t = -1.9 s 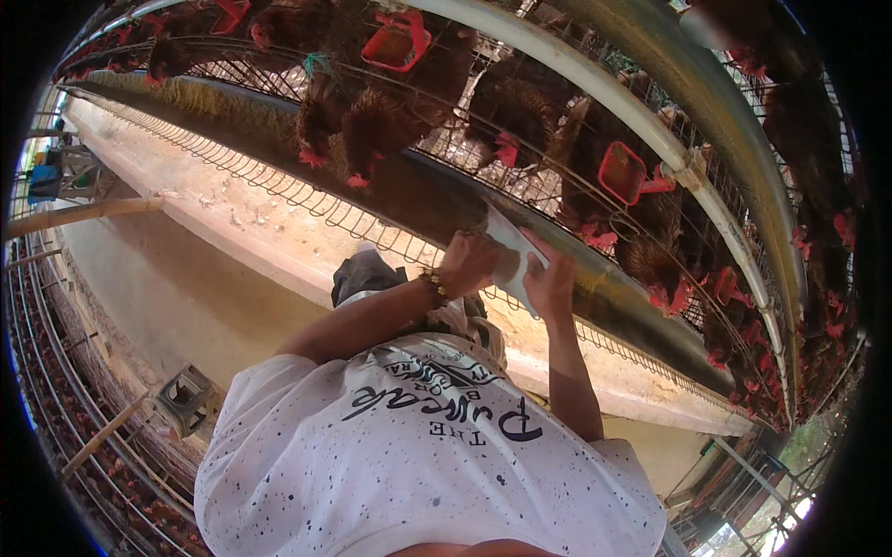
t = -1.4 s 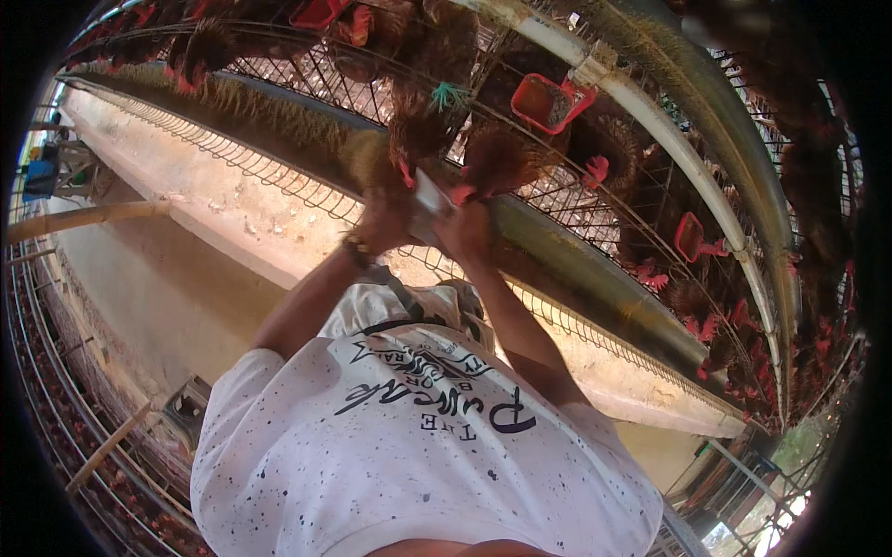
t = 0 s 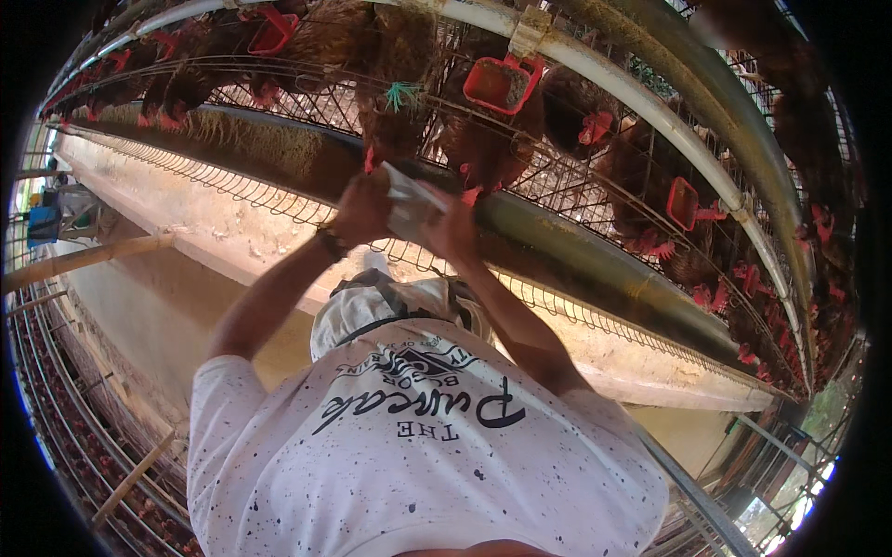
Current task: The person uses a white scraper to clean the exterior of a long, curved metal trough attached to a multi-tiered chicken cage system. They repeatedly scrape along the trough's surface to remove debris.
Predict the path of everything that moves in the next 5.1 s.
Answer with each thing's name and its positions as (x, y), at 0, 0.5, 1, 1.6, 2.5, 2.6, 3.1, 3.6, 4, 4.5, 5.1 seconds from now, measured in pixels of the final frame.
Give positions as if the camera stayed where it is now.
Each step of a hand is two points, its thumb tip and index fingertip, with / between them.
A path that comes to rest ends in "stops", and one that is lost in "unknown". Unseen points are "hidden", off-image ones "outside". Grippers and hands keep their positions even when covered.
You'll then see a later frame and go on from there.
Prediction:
white plastic scraper scoop: (413, 206) (577, 275) (550, 251) (461, 224) (425, 187) (363, 182) (481, 214) (353, 180) (224, 158) (438, 215) (228, 151)
left hand: (401, 228)/(402, 201) (536, 309)/(534, 278) (529, 277)/(503, 261) (417, 249)/(415, 229) (395, 216)/(372, 199) (326, 200)/(314, 183) (437, 239)/(419, 224) (312, 194)/(306, 184) (217, 180)/(210, 159) (410, 235)/(396, 227) (228, 177)/(218, 147)
right hand: (431, 212)/(425, 183) (598, 275)/(597, 253) (568, 255)/(559, 236) (490, 232)/(479, 204) (440, 184)/(445, 168) (392, 172)/(392, 150) (502, 227)/(500, 194) (357, 179)/(360, 157) (247, 158)/(243, 136) (458, 220)/(451, 190) (239, 148)/(236, 127)

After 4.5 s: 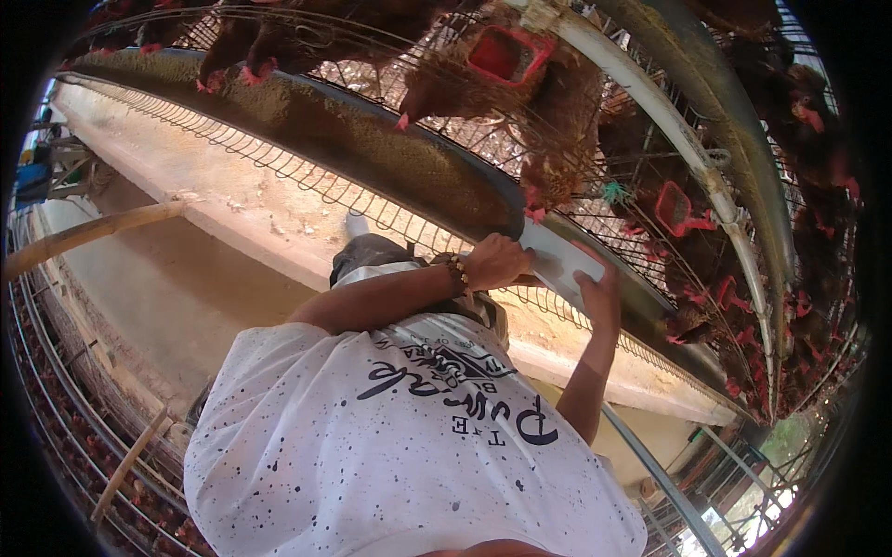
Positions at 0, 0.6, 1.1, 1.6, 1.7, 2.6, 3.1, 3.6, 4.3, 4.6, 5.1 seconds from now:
white plastic scraper scoop: (560, 265) (336, 150) (555, 271) (389, 162) (340, 146) (340, 131) (327, 103) (206, 180) (327, 169) (505, 223) (304, 123)
left hand: (529, 275)/(512, 263) (318, 177)/(309, 137) (529, 308)/(532, 271) (391, 197)/(375, 177) (337, 183)/(337, 152) (288, 74)/(271, 68) (245, 84)/(249, 76) (190, 185)/(202, 160) (216, 192)/(217, 188) (228, 188)/(226, 186) (201, 145)/(199, 137)
right hand: (579, 274)/(575, 245) (355, 151)/(348, 121) (575, 284)/(572, 248) (410, 161)/(405, 136) (361, 140)/(358, 116) (338, 125)/(352, 105) (331, 105)/(339, 97) (216, 167)/(201, 153) (354, 182)/(350, 140) (525, 245)/(529, 208) (323, 132)/(319, 105)

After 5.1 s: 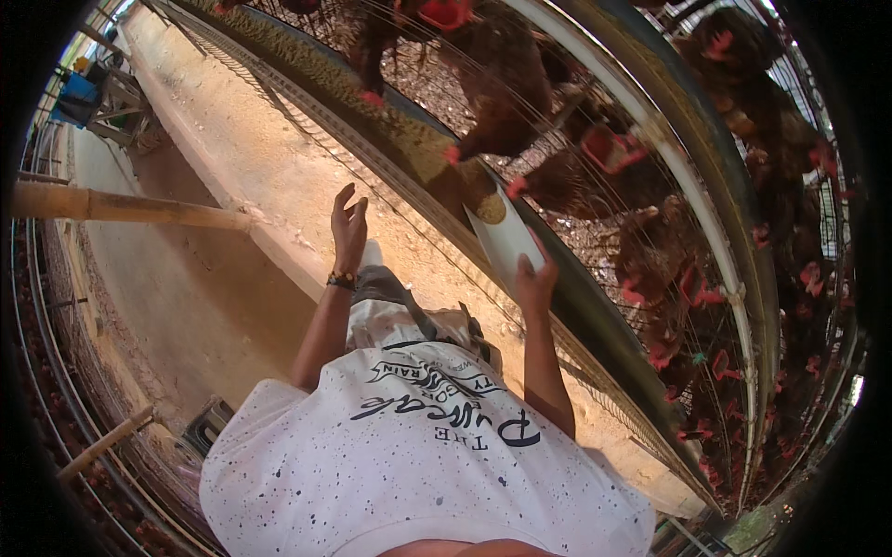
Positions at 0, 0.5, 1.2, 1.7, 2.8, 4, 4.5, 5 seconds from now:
white plastic scraper scoop: (506, 240) (441, 167) (559, 294) (407, 150) (241, 104) (478, 206) (402, 144) (568, 295)
left hand: (363, 199)/(355, 185) (421, 184)/(422, 148) (531, 303)/(515, 286) (366, 141)/(370, 120) (229, 143)/(248, 119) (405, 179)/(418, 140) (360, 157)/(369, 143) (534, 302)/(526, 288)
right hand: (526, 258)/(526, 231) (464, 180)/(464, 146) (576, 305)/(588, 296) (420, 149)/(439, 144) (262, 93)/(252, 81) (500, 215)/(507, 210) (426, 151)/(425, 125) (596, 306)/(597, 285)

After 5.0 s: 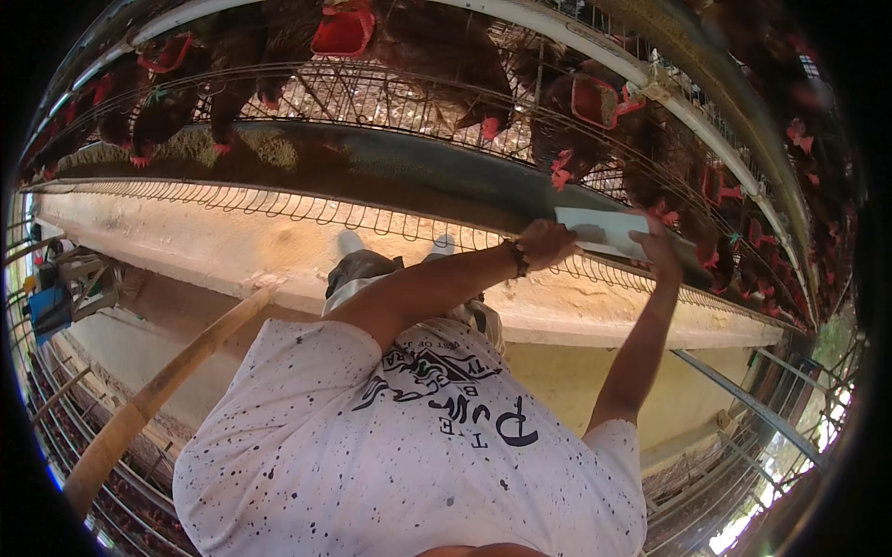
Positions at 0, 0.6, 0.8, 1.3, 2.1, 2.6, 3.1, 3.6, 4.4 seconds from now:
white plastic scraper scoop: (602, 233) (313, 173) (412, 192) (573, 225) (225, 160) (421, 190) (338, 167) (193, 160) (351, 176)
left hand: (575, 253)/(562, 241) (288, 191)/(283, 177) (371, 212)/(368, 198) (547, 248)/(525, 232) (219, 174)/(208, 157) (383, 228)/(390, 211) (337, 207)/(328, 181) (188, 178)/(181, 154) (366, 207)/(345, 184)
right hand: (631, 233)/(624, 213) (344, 173)/(344, 150) (448, 204)/(446, 173) (595, 230)/(599, 217) (226, 159)/(225, 139) (448, 198)/(437, 163) (357, 171)/(345, 145) (195, 157)/(195, 137) (371, 181)/(364, 152)

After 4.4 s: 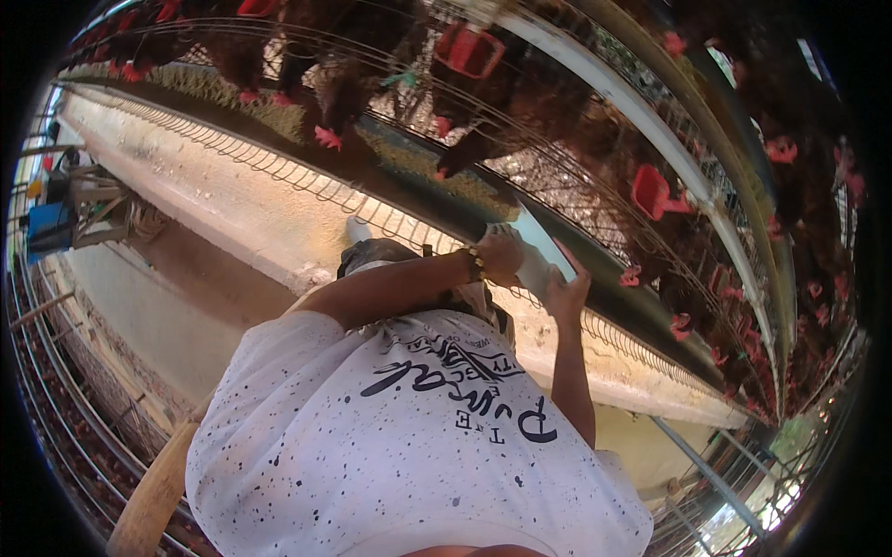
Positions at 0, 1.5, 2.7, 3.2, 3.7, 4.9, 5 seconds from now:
white plastic scraper scoop: (538, 256) (420, 175) (390, 174) (212, 114) (441, 184) (360, 168) (378, 174)
left hand: (523, 277)/(507, 247) (398, 210)/(388, 186) (374, 228)/(371, 194) (224, 136)/(223, 105) (389, 207)/(389, 194) (322, 196)/(323, 183) (344, 204)/(340, 192)
right hand: (556, 269)/(556, 241) (432, 164)/(434, 150) (408, 175)/(406, 152) (229, 112)/(225, 86) (465, 188)/(455, 155) (379, 166)/(388, 147) (398, 173)/(406, 153)

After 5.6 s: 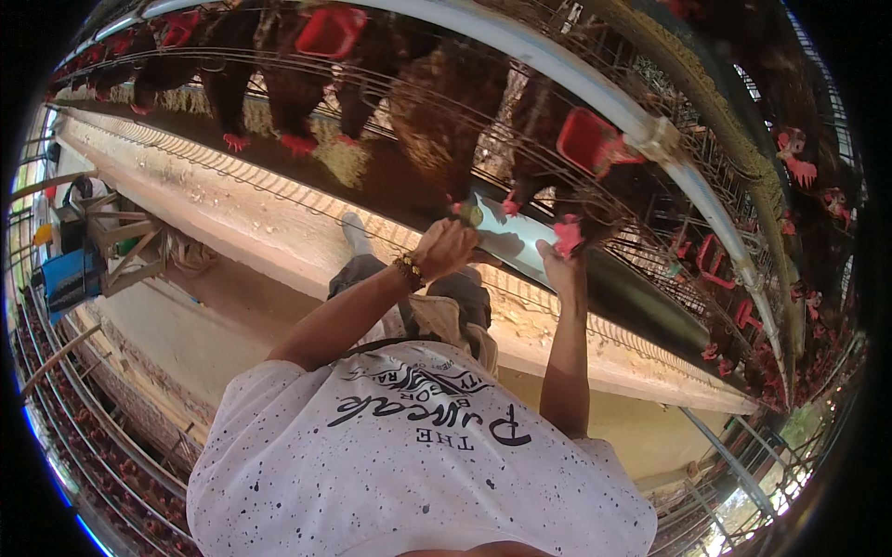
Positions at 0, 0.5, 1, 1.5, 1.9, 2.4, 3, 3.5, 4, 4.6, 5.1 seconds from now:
white plastic scraper scoop: (513, 240) (322, 160) (405, 199) (439, 202) (230, 135) (422, 232) (308, 160) (241, 168) (428, 217) (230, 139) (405, 201)
left hand: (485, 262)/(468, 241) (307, 184)/(299, 165) (378, 232)/(384, 209) (402, 221)/(374, 205) (218, 155)/(218, 141) (394, 243)/(416, 217) (313, 192)/(317, 169) (259, 193)/(263, 164) (406, 240)/(406, 217) (231, 160)/(230, 141) (191, 141)/(192, 133)
right hand: (543, 236)/(562, 222) (340, 159)/(351, 147) (436, 198)/(424, 173) (458, 203)/(473, 199) (242, 141)/(239, 118) (450, 245)/(441, 202) (335, 164)/(322, 133) (249, 165)/(238, 126) (448, 225)/(445, 192) (248, 140)/(242, 119) (426, 205)/(428, 179)

